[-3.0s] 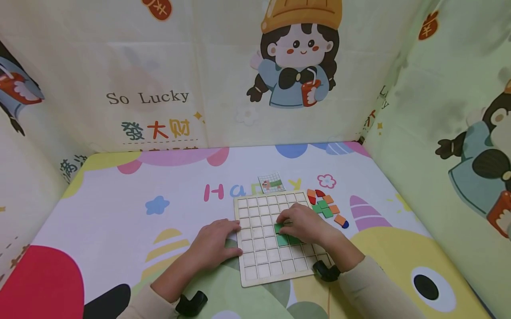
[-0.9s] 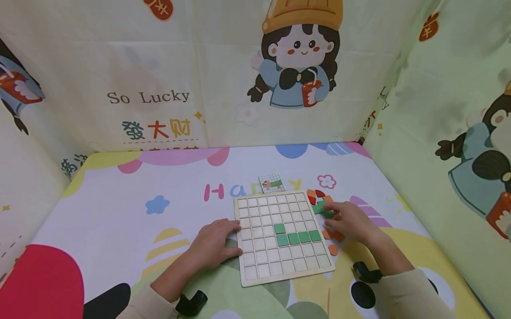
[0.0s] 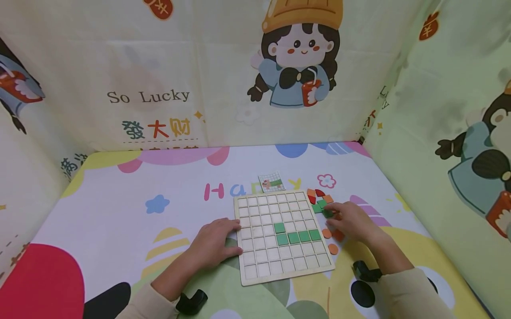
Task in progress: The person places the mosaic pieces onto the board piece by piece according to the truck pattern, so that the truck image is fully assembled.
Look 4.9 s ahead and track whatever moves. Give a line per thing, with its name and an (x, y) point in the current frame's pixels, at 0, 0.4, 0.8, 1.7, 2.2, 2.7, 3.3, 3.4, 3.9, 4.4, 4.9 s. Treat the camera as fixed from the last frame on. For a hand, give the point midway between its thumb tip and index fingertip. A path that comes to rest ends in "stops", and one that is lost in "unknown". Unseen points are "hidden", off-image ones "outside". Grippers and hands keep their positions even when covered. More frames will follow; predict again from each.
green square mosaic tile: (328, 214) (328, 215) (328, 216) (327, 218) (320, 216) (306, 220) (294, 222) (293, 223) (290, 225) stops
right hand: (326, 219) (328, 219) (328, 218) (327, 220) (320, 220) (306, 222) (294, 225) (292, 225) (290, 227) stops

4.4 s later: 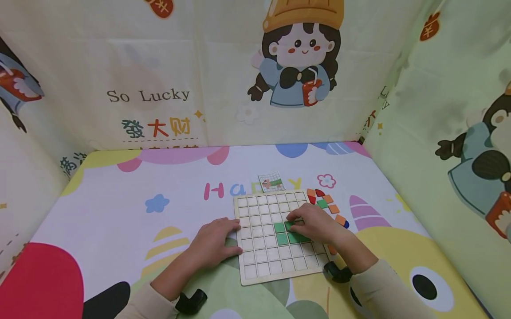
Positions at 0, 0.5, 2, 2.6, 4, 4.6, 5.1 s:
right hand: (289, 227) (288, 227) (311, 210) (317, 213) (321, 218) stops

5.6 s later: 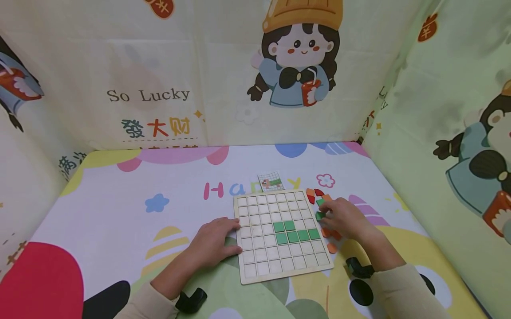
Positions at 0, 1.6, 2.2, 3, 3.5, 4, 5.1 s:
green square mosaic tile: (320, 215) (300, 224) stops
right hand: (321, 220) (302, 226) (301, 226) (302, 227) (301, 226) (303, 221) (322, 213)

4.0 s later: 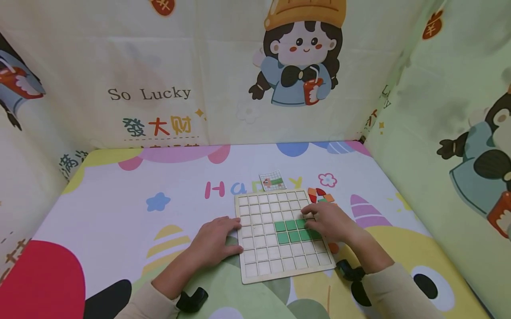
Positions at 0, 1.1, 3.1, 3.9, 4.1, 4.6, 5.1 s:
green square mosaic tile: (323, 201) (322, 203) (320, 208) (320, 209) (320, 210) (317, 213) (312, 217)
right hand: (304, 221) (323, 212) (321, 211) (320, 212) (321, 212) (319, 215) (312, 220)

